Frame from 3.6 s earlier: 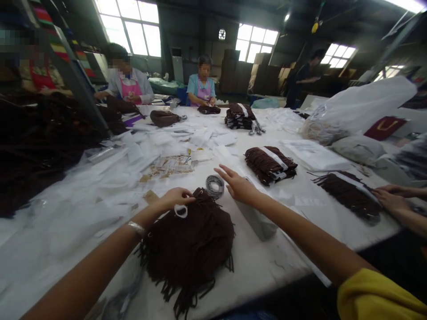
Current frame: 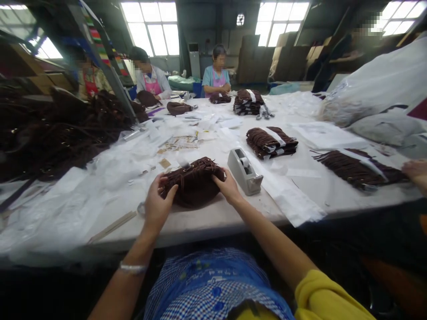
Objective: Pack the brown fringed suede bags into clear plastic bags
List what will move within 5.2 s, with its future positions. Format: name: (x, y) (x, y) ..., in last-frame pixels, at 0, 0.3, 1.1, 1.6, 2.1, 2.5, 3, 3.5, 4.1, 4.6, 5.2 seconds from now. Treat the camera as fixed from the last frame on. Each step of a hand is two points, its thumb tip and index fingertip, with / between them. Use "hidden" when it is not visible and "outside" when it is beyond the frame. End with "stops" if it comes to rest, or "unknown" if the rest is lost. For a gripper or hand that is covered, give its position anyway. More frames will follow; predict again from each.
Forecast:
left hand: (175, 188)/(166, 177) (183, 207)/(161, 194) (157, 192)/(161, 192) (178, 196)/(166, 195) (169, 196)/(167, 195) (173, 197)/(166, 190) (170, 201)/(169, 197) (182, 202)/(185, 187) (198, 219)/(203, 208) (198, 219)/(202, 207) (201, 209)/(204, 197)
right hand: (212, 177)/(216, 169) (211, 184)/(214, 174) (222, 174)/(219, 175) (219, 182)/(219, 176) (217, 184)/(223, 186) (216, 187)/(220, 185) (219, 189)/(223, 191) (220, 194)/(220, 194) (198, 213)/(191, 202) (196, 199)/(187, 194) (224, 195)/(220, 186)

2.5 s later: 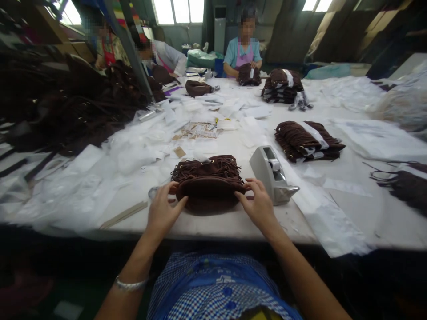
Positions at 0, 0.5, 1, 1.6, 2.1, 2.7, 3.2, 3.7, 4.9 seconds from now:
left hand: (187, 196)/(180, 186) (183, 197)/(182, 192) (196, 203)/(202, 189) (212, 224)/(219, 212) (212, 224)/(218, 211) (217, 212)/(221, 200) (213, 216)/(218, 204) (214, 220)/(219, 205) (188, 203)/(196, 198)
right hand: (238, 192)/(242, 189) (239, 193)/(244, 197) (240, 198)/(239, 199) (213, 219)/(206, 205) (212, 202)/(203, 195) (244, 200)/(241, 189) (243, 194)/(241, 198) (253, 196)/(252, 188) (203, 205)/(204, 180)

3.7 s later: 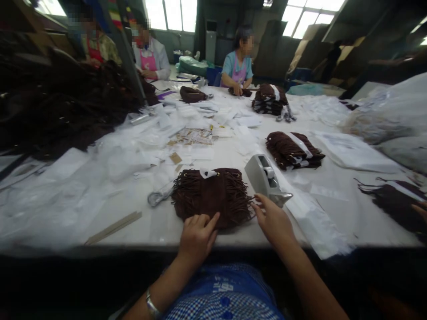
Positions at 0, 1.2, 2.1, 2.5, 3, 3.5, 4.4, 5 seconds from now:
translucent white wrapping strip: hidden hidden hidden hidden hidden (313, 219) (241, 203) (217, 209)
left hand: (214, 228)/(219, 213) (189, 213)/(197, 207) (168, 215)/(172, 206) (214, 206)/(215, 191) (212, 208)/(215, 194) (212, 209)/(214, 194) (212, 207)/(222, 197) (209, 218)/(221, 212)
right hand: (251, 203)/(249, 195) (202, 213)/(203, 188) (203, 219)/(205, 195) (228, 207)/(228, 189) (234, 192)/(230, 187) (292, 193)/(294, 192) (240, 203)/(226, 180) (222, 185)/(216, 173)

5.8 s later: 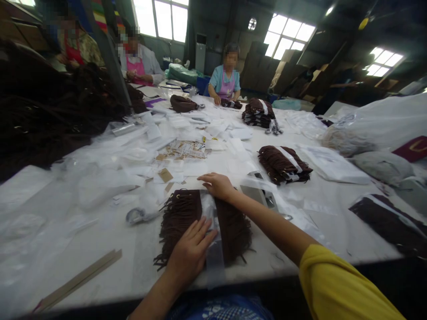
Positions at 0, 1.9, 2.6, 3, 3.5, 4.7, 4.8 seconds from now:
brown fringed suede bag: (204, 228) (203, 227) (198, 211) (199, 206) (202, 206) (206, 215) (207, 216)
translucent white wrapping strip: (211, 227) (203, 217) (197, 208) (201, 203) (207, 208) (228, 284) (229, 293)
left hand: (200, 245)/(217, 232) (198, 247)/(214, 235) (187, 244)/(202, 215) (197, 228)/(204, 203) (203, 223)/(210, 201) (207, 247)/(217, 222) (207, 247)/(218, 224)

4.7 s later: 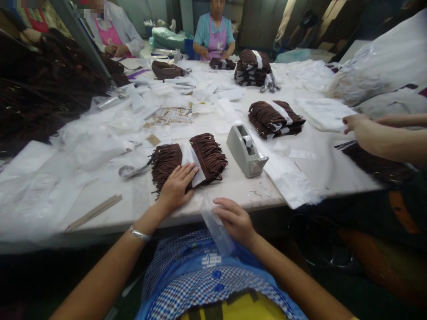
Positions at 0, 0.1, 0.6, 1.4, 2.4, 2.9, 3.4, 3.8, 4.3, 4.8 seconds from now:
translucent white wrapping strip: (207, 209) (208, 214) (201, 198) (199, 196) hidden hidden (192, 164) (208, 205) (188, 160) (188, 159)
white foam sheet: hidden hidden hidden hidden hidden (133, 95) (159, 81) (171, 153) (180, 215) (189, 195)
left hand: (191, 188)/(198, 169) (191, 188)/(199, 169) (194, 194)/(201, 179) (192, 195)/(198, 185) unknown
right hand: (221, 215)/(213, 212) (215, 219)/(205, 218) (215, 225)/(209, 225) (216, 226)/(207, 225) (192, 106)/(189, 106) (131, 102)/(142, 98) (166, 81)/(165, 82) (207, 161)/(199, 151) (204, 207)/(193, 207) (211, 192)/(203, 189)

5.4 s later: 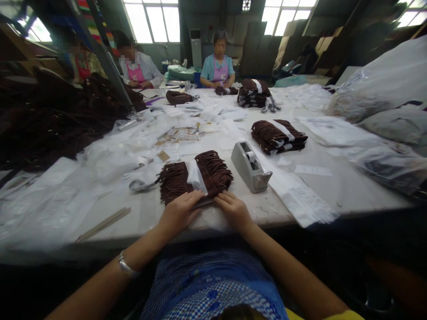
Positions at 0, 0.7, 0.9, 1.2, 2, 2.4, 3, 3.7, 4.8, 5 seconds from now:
brown fringed suede bag: (194, 180) (193, 181) (193, 181) (192, 181) (186, 185) (187, 185) (189, 185) (191, 186) (191, 187) (190, 183)
translucent white wrapping strip: (195, 177) (198, 184) (197, 185) (208, 223) (194, 186) (195, 186) (197, 184) (195, 178) stops
white foam sheet: (207, 204) (216, 200) stops
left hand: (198, 207)/(204, 193) (198, 207)/(205, 195) (199, 206)/(204, 196) (198, 207)/(203, 198) (199, 208)/(193, 197) (198, 203)/(194, 192) (199, 202)/(205, 191) stops
right hand: (219, 201)/(211, 199) (227, 230)/(228, 229) (238, 242)/(239, 250) (231, 245)/(225, 256) (190, 170)/(191, 170) (191, 170)/(188, 155) (193, 169)/(190, 155) (261, 162)/(261, 166) (270, 186)/(270, 187) (266, 186)/(260, 187)

